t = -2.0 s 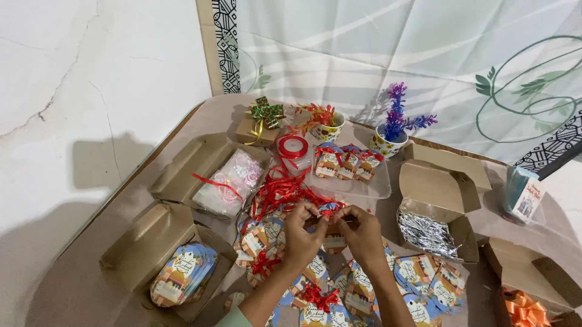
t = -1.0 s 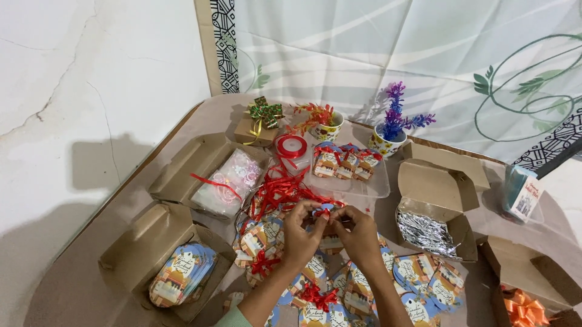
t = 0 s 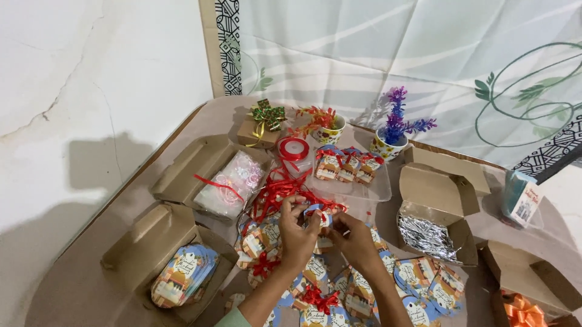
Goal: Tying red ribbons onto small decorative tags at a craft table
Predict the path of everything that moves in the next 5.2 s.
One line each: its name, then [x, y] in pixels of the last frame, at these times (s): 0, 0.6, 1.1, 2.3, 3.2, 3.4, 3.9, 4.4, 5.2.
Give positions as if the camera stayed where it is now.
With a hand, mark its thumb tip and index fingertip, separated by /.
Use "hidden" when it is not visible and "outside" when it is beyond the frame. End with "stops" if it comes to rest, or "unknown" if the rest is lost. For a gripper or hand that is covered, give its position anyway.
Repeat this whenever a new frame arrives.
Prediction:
blue and orange gift tag with red bow: [320, 221] [347, 212] [339, 169] [325, 165] stops
bunch of red ribbon bows: [319, 299] [319, 299] [319, 299] [319, 299] [319, 299] [319, 299] [319, 299] [314, 297] [327, 268]
left hand: [320, 214]/[306, 201] [320, 210]/[298, 186] [309, 206]/[294, 188] [313, 208]/[307, 196] [323, 223]/[331, 215] [325, 238]/[336, 217] [333, 227]/[337, 220] [322, 217]/[324, 226] [332, 234]/[333, 229]
right hand: [326, 229]/[333, 234] [360, 220]/[360, 217] [355, 168]/[353, 169] [348, 218]/[348, 214] [339, 240]/[350, 225] [342, 242]/[350, 226] [340, 246]/[340, 231] [322, 310]/[318, 292] [275, 256]/[269, 252]

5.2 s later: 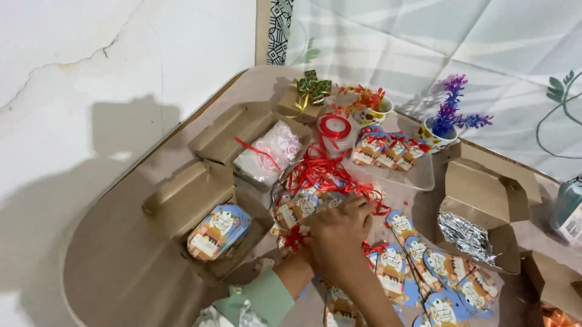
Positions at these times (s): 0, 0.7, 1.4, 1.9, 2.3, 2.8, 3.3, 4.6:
blue and orange gift tag: [391, 270] [391, 270] [391, 270] [391, 270] [389, 275] [411, 218] [368, 197] [362, 203]
small cluster of red ribbon bows: [295, 239] [363, 214] [360, 241] [360, 241] [360, 241] hidden hidden hidden
left hand: [368, 219]/[369, 214] [361, 199]/[365, 201] [355, 197]/[362, 190] [350, 194]/[355, 188] [349, 192]/[354, 189] [386, 225]/[390, 211] [364, 197]/[365, 189] [348, 190]/[353, 185]
right hand: [313, 229]/[307, 225] [369, 219]/[365, 216] [379, 275]/[384, 247] [382, 275]/[382, 239] [381, 272]/[385, 238] [428, 209]/[431, 200] [450, 204]/[456, 201] [471, 231]/[462, 222]

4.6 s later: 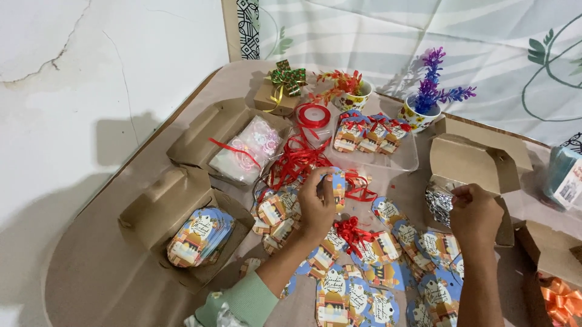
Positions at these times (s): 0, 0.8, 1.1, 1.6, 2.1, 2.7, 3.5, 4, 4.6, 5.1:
silver twist tie: [448, 192] [454, 188] [454, 187] [429, 180] [375, 194] hidden hidden [381, 217] hidden hidden
small red ribbon bow: hidden hidden hidden hidden hidden hidden [366, 218] [370, 207] stops
left hand: [329, 177]/[335, 172] [334, 180]/[341, 174] [337, 181]/[342, 174] [343, 185]/[344, 176] [329, 179]/[332, 170] [326, 180]/[328, 166] [342, 196]/[347, 178] [358, 205]/[364, 188] [370, 211]/[368, 201] [368, 209]/[370, 193]
right hand: [463, 205]/[453, 197] [470, 201]/[461, 193] [466, 199]/[463, 190] [434, 191]/[433, 182] [389, 205]/[377, 195] [368, 216]/[361, 211] [369, 216]/[368, 218] [377, 207]/[370, 214] [374, 213]/[363, 214] [372, 217]/[364, 211]

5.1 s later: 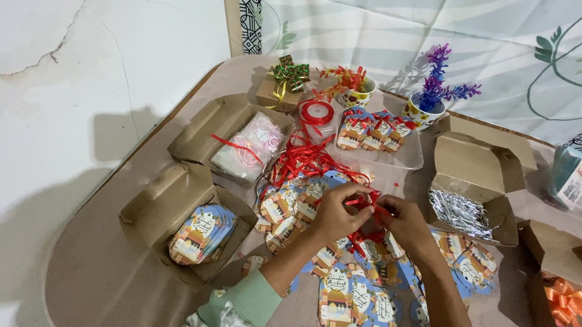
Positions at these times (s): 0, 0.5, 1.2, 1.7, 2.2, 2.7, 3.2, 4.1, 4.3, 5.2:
silver twist tie: hidden [381, 219] [386, 217] [390, 216] [389, 208] [388, 201] [391, 196] [372, 198] [378, 198] [383, 198]
small red ribbon bow: [374, 203] [376, 199] [374, 202] [373, 197] [377, 196] [382, 194] [389, 192] [366, 194] stops
left hand: [369, 206]/[372, 190] [370, 204]/[370, 197] [368, 204]/[374, 197] [368, 201]/[371, 187] [369, 203]/[372, 185] [363, 197]/[365, 182] [364, 199]/[371, 194] [366, 195]/[364, 182] [363, 193]/[360, 182] [359, 192]/[358, 179]
right hand: [374, 215]/[366, 208] [374, 202]/[368, 211] [377, 202]/[373, 209] [381, 198]/[374, 206] [381, 203]/[378, 203] [390, 198]/[387, 198] [394, 194]/[392, 193] [372, 197]/[366, 192] [380, 194]/[372, 190] [384, 201]/[380, 193]

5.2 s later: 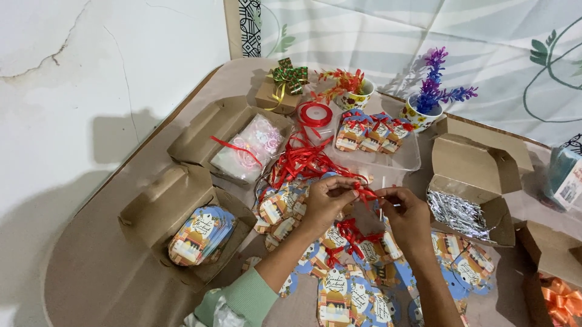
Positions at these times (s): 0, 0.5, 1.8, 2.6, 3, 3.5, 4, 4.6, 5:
left hand: [357, 193]/[356, 180] [360, 195]/[360, 180] [363, 195]/[357, 183] [364, 194]/[360, 180] [366, 199]/[364, 182] [369, 200]/[365, 185] [366, 194]/[363, 183] [366, 195]/[363, 187] [368, 202]/[367, 192]
right hand: [382, 201]/[378, 194] [379, 204]/[377, 197] [382, 203]/[379, 196] [376, 194]/[372, 196] [374, 198]/[373, 199] [375, 197]/[375, 194] [367, 200]/[365, 195] [377, 196]/[374, 195] [373, 196]/[372, 195]

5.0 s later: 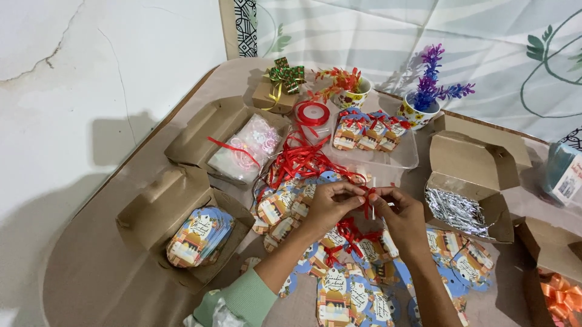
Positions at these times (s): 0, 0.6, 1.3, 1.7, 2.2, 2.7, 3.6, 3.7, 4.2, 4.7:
silver twist tie: [373, 198] [374, 201] [373, 202] [373, 202] [376, 194] [362, 189] stops

